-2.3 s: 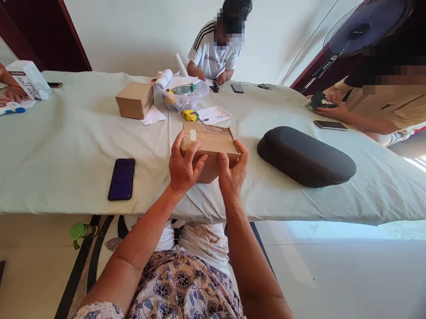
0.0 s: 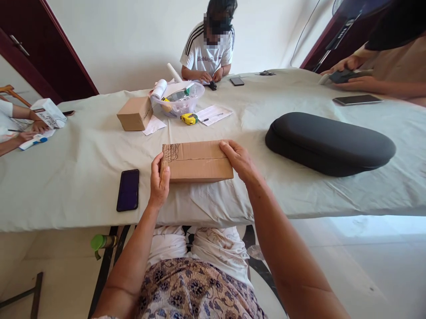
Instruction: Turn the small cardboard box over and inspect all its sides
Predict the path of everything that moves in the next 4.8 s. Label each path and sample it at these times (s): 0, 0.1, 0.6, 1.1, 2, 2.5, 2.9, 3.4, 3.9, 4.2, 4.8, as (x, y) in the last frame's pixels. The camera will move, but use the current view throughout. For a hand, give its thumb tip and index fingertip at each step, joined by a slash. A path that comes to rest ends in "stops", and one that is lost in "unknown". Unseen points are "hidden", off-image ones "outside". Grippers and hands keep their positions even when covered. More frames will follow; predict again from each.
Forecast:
left hand: (167, 167)/(162, 153) (168, 173)/(160, 156) (175, 161)/(165, 145) (180, 169)/(174, 159) (196, 165)/(178, 159) (177, 167)/(167, 159) (175, 165)/(168, 159) (162, 163)/(158, 158) (195, 172)/(181, 156) (200, 176)/(188, 160) (187, 179)/(176, 164)
right hand: (220, 143)/(216, 147) (222, 146)/(216, 149) (224, 152)/(222, 146) (221, 167)/(226, 155) (205, 161)/(224, 156) (219, 177)/(219, 176) (217, 176)/(218, 175) (204, 191)/(211, 192) (209, 185)/(207, 178) (196, 168)/(221, 146) (214, 169)/(216, 162)

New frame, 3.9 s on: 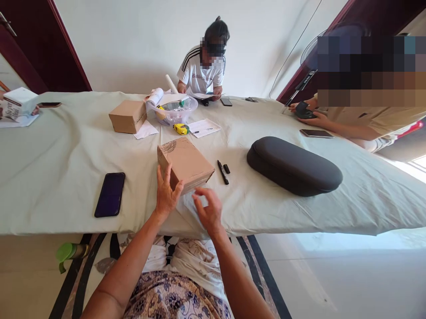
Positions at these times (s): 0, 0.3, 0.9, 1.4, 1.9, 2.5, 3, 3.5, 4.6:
small brown cardboard box with black scribbles: (185, 163) (183, 162) (180, 168) (183, 169) (180, 169) (179, 172) (179, 171) (181, 172) (186, 176)
left hand: (183, 179)/(171, 162) (187, 184)/(177, 167) (175, 185)/(166, 170) (173, 186)/(166, 171) (158, 177)/(154, 164) (173, 200)/(158, 169) (175, 197)/(159, 170) unknown
right hand: (195, 193)/(194, 186) (185, 175)/(209, 157) (201, 178)/(204, 172) (201, 183)/(203, 177) (187, 199)/(189, 187) (174, 195)/(175, 195) (193, 173)/(202, 168) (209, 170)/(210, 177) (214, 185)/(218, 179)

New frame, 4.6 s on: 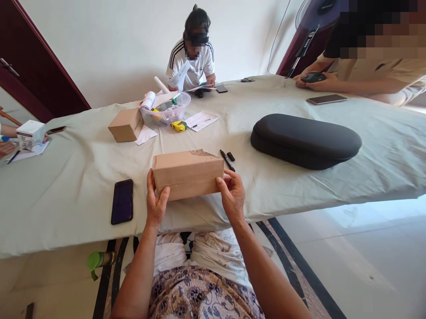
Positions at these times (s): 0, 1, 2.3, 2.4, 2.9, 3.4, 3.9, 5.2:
small brown cardboard box with black scribbles: (188, 174) (183, 158) (182, 161) (182, 162) (183, 161) (191, 162) (188, 160) (175, 162)
left hand: (167, 187)/(151, 170) (178, 172)/(155, 165) (180, 177)/(170, 169) (178, 177)/(167, 168) (182, 178)/(164, 167) (192, 186)/(167, 168) (191, 183)/(167, 169) (175, 182)/(165, 170)
right hand: (218, 177)/(221, 171) (201, 167)/(211, 157) (194, 171)/(201, 158) (198, 173)/(202, 161) (200, 184)/(200, 178) (200, 185)/(211, 168) (202, 182)/(209, 168) (196, 182)/(194, 184)

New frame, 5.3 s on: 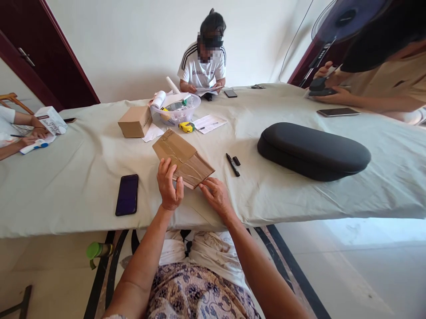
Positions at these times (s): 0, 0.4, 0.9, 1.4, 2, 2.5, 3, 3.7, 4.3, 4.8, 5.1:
small brown cardboard box with black scribbles: (183, 159) (191, 158) (194, 155) (193, 157) (181, 159) (182, 158) (187, 162) (186, 163) (185, 162) (187, 161) (188, 161)
left hand: (181, 179)/(176, 166) (188, 176)/(192, 167) (193, 172)/(198, 164) (191, 172)/(194, 165) (161, 177)/(160, 173) (167, 178)/(163, 170) (165, 179)/(164, 169) (167, 179)/(171, 180) (173, 179)/(168, 164) (184, 177)/(185, 168) (185, 177)/(185, 169)
right hand: (200, 183)/(198, 186) (222, 178)/(224, 179) (196, 166)/(216, 154) (211, 170)/(209, 166) (208, 180)/(204, 181) (205, 185)/(201, 174) (208, 184)/(207, 178) (194, 175)/(189, 173) (197, 175)/(193, 174) (189, 175)/(191, 173) (198, 175)/(193, 173)

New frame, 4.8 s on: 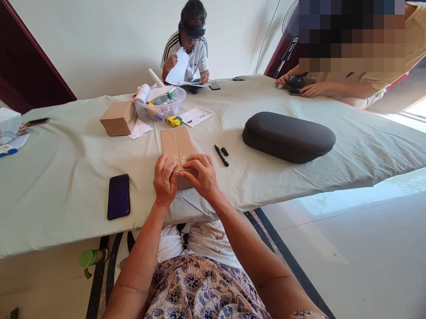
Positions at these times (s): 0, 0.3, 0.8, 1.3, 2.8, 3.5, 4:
left hand: (177, 172)/(176, 163) (178, 172)/(177, 164) (177, 172)/(176, 164) (160, 174)/(161, 165) (159, 176)/(157, 171) (198, 173)/(179, 162) (191, 173)/(175, 163)
right hand: (182, 170)/(184, 168) (191, 169)/(186, 167) (195, 178)/(194, 166) (193, 183)/(189, 171) (197, 181)/(196, 170) (195, 183)/(194, 170) (192, 186)/(192, 170)

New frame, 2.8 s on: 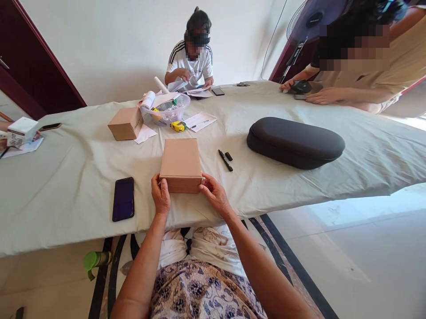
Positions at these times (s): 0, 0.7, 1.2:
left hand: (162, 180)/(160, 175) (200, 178)/(182, 167) (194, 178)/(178, 167)

